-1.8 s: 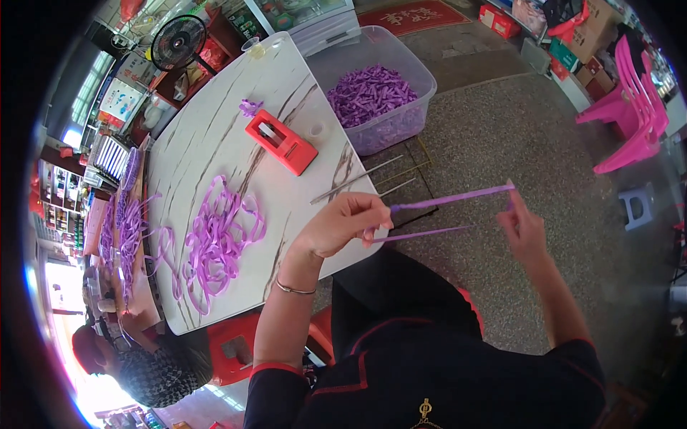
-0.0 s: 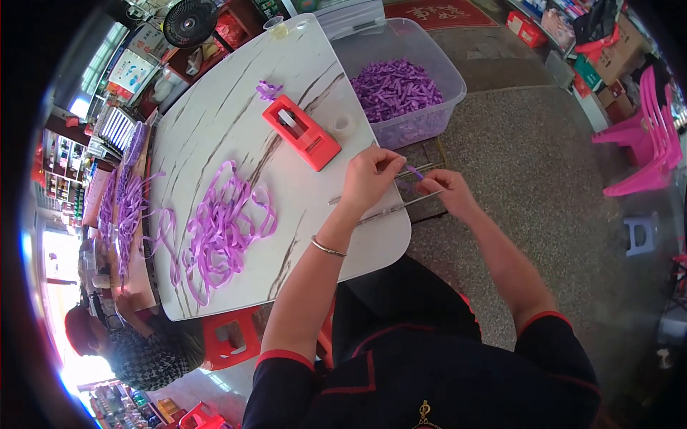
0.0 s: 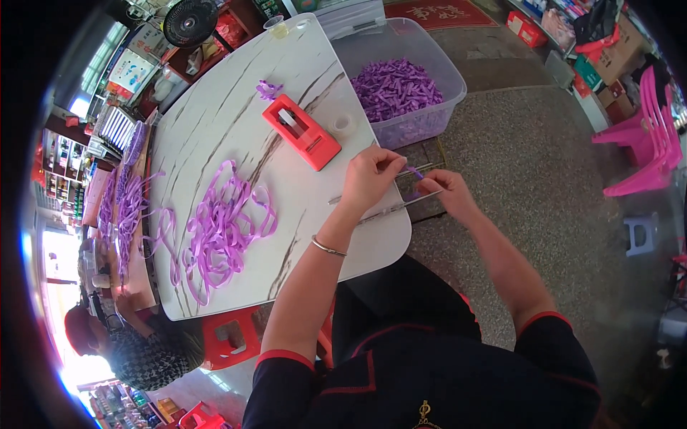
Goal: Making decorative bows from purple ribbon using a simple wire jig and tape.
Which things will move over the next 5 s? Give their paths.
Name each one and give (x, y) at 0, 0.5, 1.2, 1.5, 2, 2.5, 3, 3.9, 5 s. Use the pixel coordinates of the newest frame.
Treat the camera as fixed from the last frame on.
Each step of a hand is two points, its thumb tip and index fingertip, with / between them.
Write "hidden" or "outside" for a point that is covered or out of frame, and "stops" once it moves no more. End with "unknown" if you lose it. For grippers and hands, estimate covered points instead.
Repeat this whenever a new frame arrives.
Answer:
purple ribbon strip: (415, 174) (419, 191) (439, 244) (439, 245) (443, 207) (400, 150) (417, 188) (411, 170) (416, 183)
left hand: (399, 161)/(397, 160) (412, 171)/(403, 169) (406, 166)/(398, 163) (407, 164)/(400, 162) (408, 166)/(402, 166) (400, 172)/(395, 172) (407, 169)/(402, 168) (397, 158)/(393, 164) (405, 179)/(408, 179)
right hand: (423, 182)/(419, 187) (430, 213)/(426, 216) (465, 325)/(461, 327) (465, 328)/(460, 325) (505, 244)/(477, 219) (376, 93)/(370, 102) (417, 211)/(416, 222) (403, 126)/(393, 137) (423, 200)/(422, 204)

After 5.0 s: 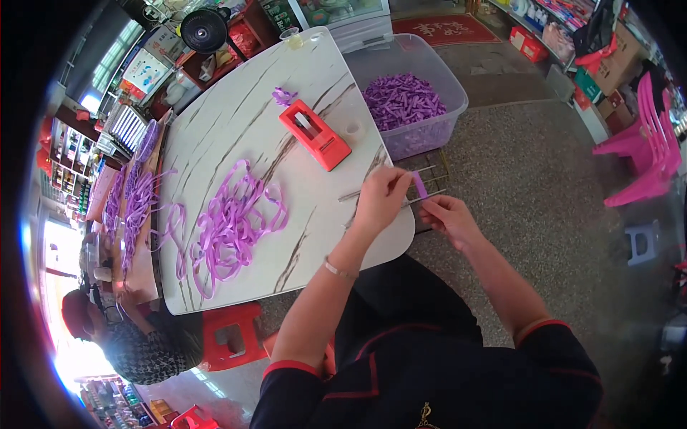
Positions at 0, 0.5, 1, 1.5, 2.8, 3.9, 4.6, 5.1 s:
piece of clear tape: hidden hidden hidden (314, 126) (420, 182) (424, 192) (422, 192) (426, 188)
left hand: (410, 180)/(413, 180) (420, 207)/(428, 208) (417, 220)/(421, 209) (419, 220)/(423, 209) (419, 222)/(429, 203) stops
right hand: (427, 201)/(425, 206) (430, 198)/(427, 208) (350, 126)/(351, 127) (315, 128)/(321, 131) (427, 184)/(432, 180) (418, 188)/(404, 190) (422, 186)/(415, 192) (436, 166)/(426, 186)

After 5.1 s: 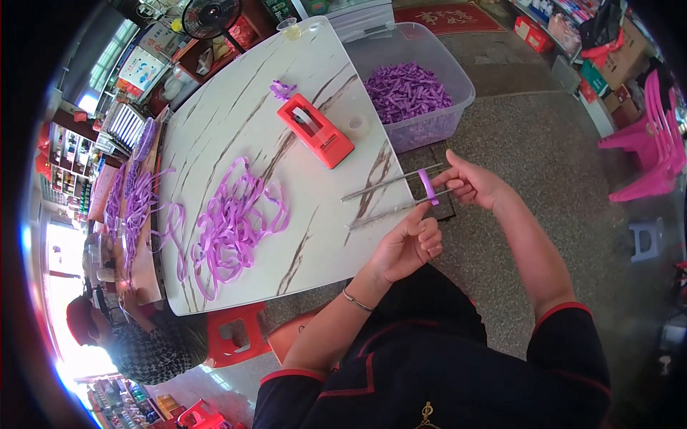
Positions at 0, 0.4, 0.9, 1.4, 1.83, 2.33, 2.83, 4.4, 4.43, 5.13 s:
purple ribbon strip: (428, 187) (429, 187) (427, 189) (427, 189) (428, 186) (429, 188) (430, 188) (427, 217) (426, 218) (414, 224)
left hand: (423, 226)/(437, 202) (423, 226)/(438, 201) (423, 224)/(435, 200) (423, 225)/(435, 200) (424, 224)/(439, 201) (422, 225)/(436, 198) (424, 225)/(439, 196) (405, 234)/(409, 218) (402, 236)/(405, 219) (384, 246)/(381, 224)
right hand: (444, 163)/(433, 183) (438, 179)/(436, 184) (421, 189)/(416, 195) (434, 177)/(429, 188) (433, 184)/(443, 185) (430, 184)/(425, 190) (424, 184)/(415, 186) (427, 238)/(421, 200) (424, 241)/(421, 201) (405, 240)/(404, 220)

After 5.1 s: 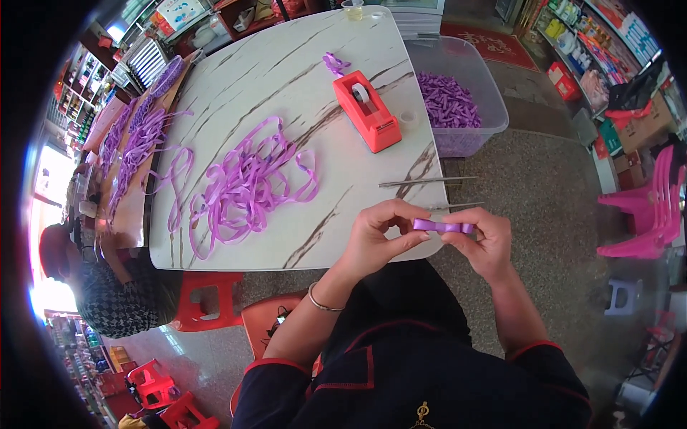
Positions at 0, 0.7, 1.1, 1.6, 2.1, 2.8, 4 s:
purple ribbon strip: (442, 226) (333, 63) (333, 63) (333, 63) (333, 63) (333, 63) hidden
purple ribbon strip: hidden (302, 183) (306, 185) (316, 192) (320, 209) (509, 240) (487, 230)
left hand: (421, 239)/(425, 217) (301, 65)/(289, 57) (286, 142)/(287, 141) (282, 176)/(284, 168) (280, 184)/(283, 174) (294, 165)/(289, 148) (519, 197)/(514, 209)
right hand: (443, 237)/(447, 219) (394, 227)/(387, 209) (310, 169)/(312, 162) (349, 157)/(351, 154) (351, 196)/(345, 194) (571, 215)/(573, 204) (466, 263)/(453, 261)

